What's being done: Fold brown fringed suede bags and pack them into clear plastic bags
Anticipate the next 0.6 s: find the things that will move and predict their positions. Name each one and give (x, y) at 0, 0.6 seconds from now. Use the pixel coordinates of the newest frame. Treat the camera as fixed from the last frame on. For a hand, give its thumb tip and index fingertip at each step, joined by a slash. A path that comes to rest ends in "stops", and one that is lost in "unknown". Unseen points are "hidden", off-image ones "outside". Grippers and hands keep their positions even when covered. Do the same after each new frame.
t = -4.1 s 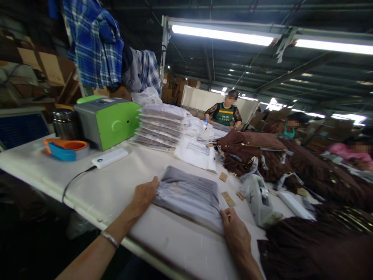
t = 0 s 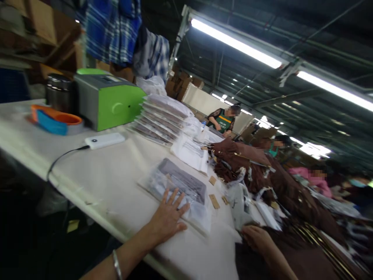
right hand: (238, 219)/(242, 229) (160, 182)/(162, 177)

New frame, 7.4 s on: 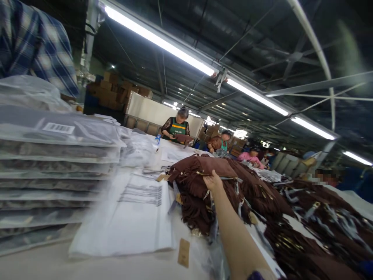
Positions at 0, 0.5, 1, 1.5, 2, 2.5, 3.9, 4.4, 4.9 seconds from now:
brown fringed suede bag: (213, 169) (204, 171) (223, 220) hidden hidden hidden hidden hidden outside
right hand: (211, 169)/(209, 170) (219, 158)/(218, 160) (258, 233)/(243, 218) unknown

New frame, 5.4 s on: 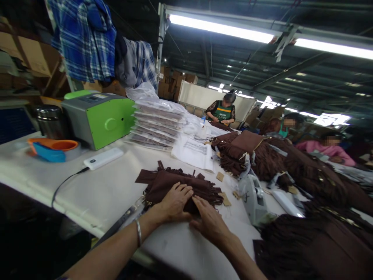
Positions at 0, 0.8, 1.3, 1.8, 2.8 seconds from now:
brown fringed suede bag: (180, 193) (180, 173) (191, 161) (187, 196) (185, 200)
left hand: (191, 222)/(195, 195) (149, 173)/(154, 170) (161, 156)/(162, 158) unknown
right hand: (198, 219)/(194, 198) (201, 173)/(204, 172) (214, 152)/(216, 152) (224, 211)/(211, 203) (179, 192)/(178, 181)

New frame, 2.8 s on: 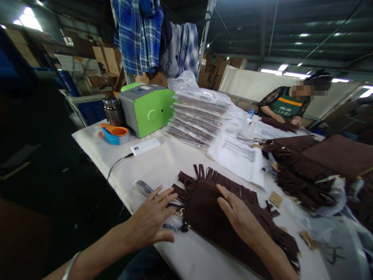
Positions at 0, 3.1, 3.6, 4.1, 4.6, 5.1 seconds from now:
kraft paper hang tag with string: (308, 240) (309, 235) (317, 238) (327, 241) (313, 236) (341, 246)
right hand: (216, 203)/(215, 188) (322, 243)/(309, 238) (313, 234)/(311, 235) (344, 232)/(345, 235) (322, 245)/(313, 237) (306, 230)/(301, 232)

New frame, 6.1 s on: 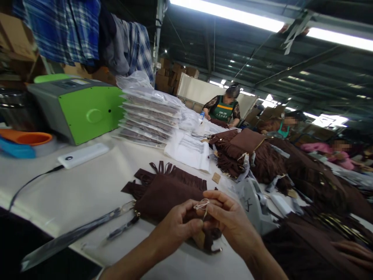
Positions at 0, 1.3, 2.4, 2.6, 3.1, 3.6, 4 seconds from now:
kraft paper hang tag with string: (199, 232) (168, 241) (156, 236) (156, 236) (157, 228) (157, 240) (158, 237)
left hand: (205, 224)/(207, 209) (180, 213)/(181, 214) (165, 213)/(172, 217) (162, 212)/(172, 212) (164, 208)/(168, 212) (159, 210)/(164, 212) (166, 209)/(168, 210)
right hand: (209, 205)/(206, 195) (179, 204)/(182, 201) (172, 209)/(172, 198) (174, 210)/(171, 201) (176, 198)/(172, 196) (169, 209)/(171, 211) (173, 208)/(173, 210)

